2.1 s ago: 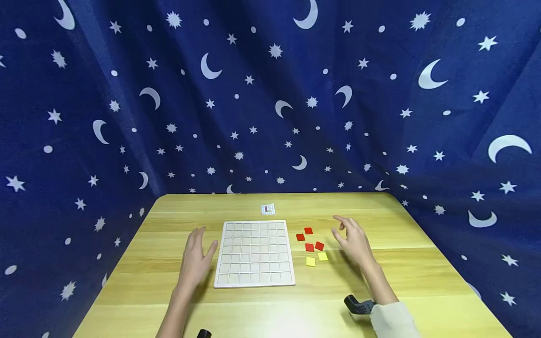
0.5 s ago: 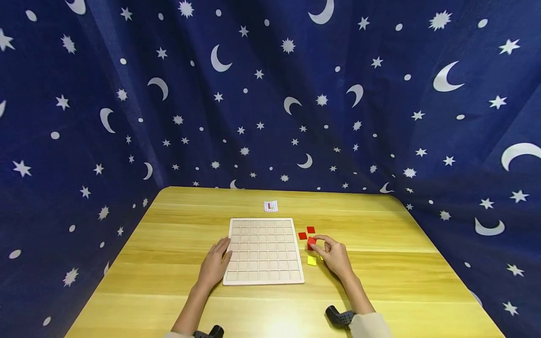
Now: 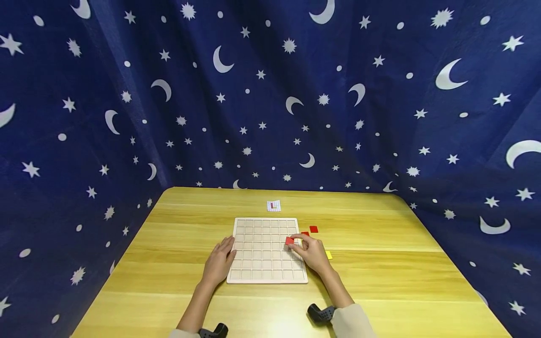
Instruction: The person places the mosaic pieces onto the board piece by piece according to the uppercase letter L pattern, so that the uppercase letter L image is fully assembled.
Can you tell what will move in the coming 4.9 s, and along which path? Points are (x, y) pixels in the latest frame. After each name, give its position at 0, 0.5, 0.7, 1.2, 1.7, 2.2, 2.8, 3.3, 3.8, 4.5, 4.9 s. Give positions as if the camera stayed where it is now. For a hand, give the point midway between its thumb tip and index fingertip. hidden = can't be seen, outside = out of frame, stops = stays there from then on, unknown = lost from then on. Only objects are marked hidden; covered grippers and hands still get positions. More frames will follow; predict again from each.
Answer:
red square tile: (290, 240) (264, 229) (262, 228) (259, 228) stops
red square tile: (314, 229) (314, 229) (314, 229) (314, 229) (314, 229) (314, 229) (314, 229) (314, 229) (314, 229) (294, 227) (269, 231)
right hand: (295, 244) (270, 231) (267, 229) (263, 230) (263, 232) (269, 231) (308, 226) (320, 230) (321, 232) (301, 231) (275, 234)

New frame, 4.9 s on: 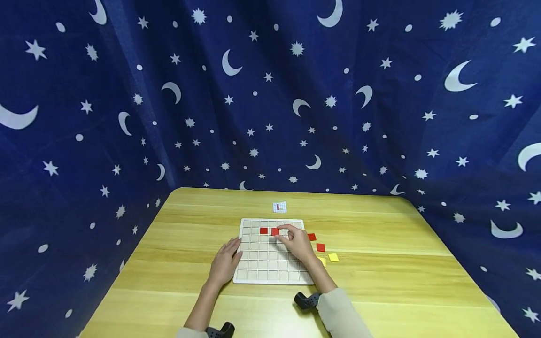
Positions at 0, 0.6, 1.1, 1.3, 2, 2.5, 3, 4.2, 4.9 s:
red square tile: (276, 232) (264, 238) stops
red square tile: (312, 237) (312, 237) (312, 237) (312, 237) (312, 237) (312, 237) (311, 234) (268, 245) (263, 245)
right hand: (282, 235) (270, 240) (269, 240) (272, 240) (303, 233) (319, 237) (318, 237) (273, 248) (269, 249)

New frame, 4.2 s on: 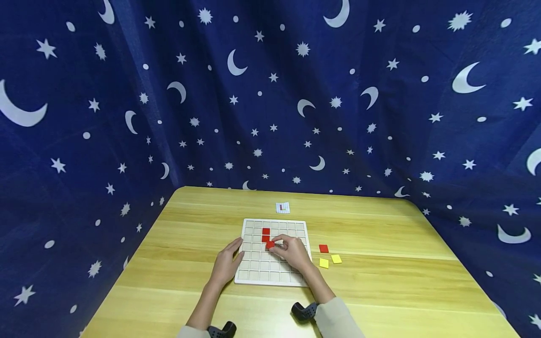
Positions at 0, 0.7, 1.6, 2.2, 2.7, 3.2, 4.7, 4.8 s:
red square tile: (324, 249) (324, 249) (324, 249) (324, 249) (324, 249) (324, 249) (287, 249) (282, 249)
right hand: (276, 248) (272, 249) (271, 250) (275, 250) (305, 248) (328, 245) (295, 252) (289, 253)

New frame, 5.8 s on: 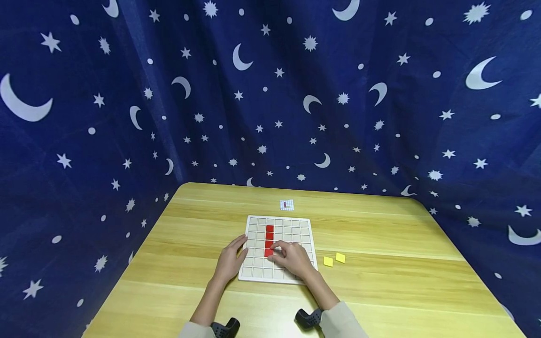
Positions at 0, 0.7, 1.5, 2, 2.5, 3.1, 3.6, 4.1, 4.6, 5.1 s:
yellow square tile: (341, 257) (341, 257) (341, 257) (341, 257) (341, 257) (333, 254) (306, 262) (282, 253) stops
right hand: (275, 256) (282, 258) (323, 264) (346, 260) (350, 262) (344, 260) (314, 265) (291, 256) (286, 256) (301, 259)

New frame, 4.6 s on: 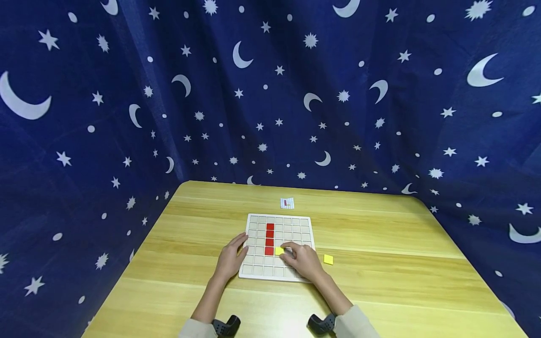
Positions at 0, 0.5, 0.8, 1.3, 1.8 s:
yellow square tile: (328, 259) (328, 259) (328, 259) (330, 257) (301, 247)
right hand: (286, 255) (301, 257) (324, 259) (337, 260) (310, 251)

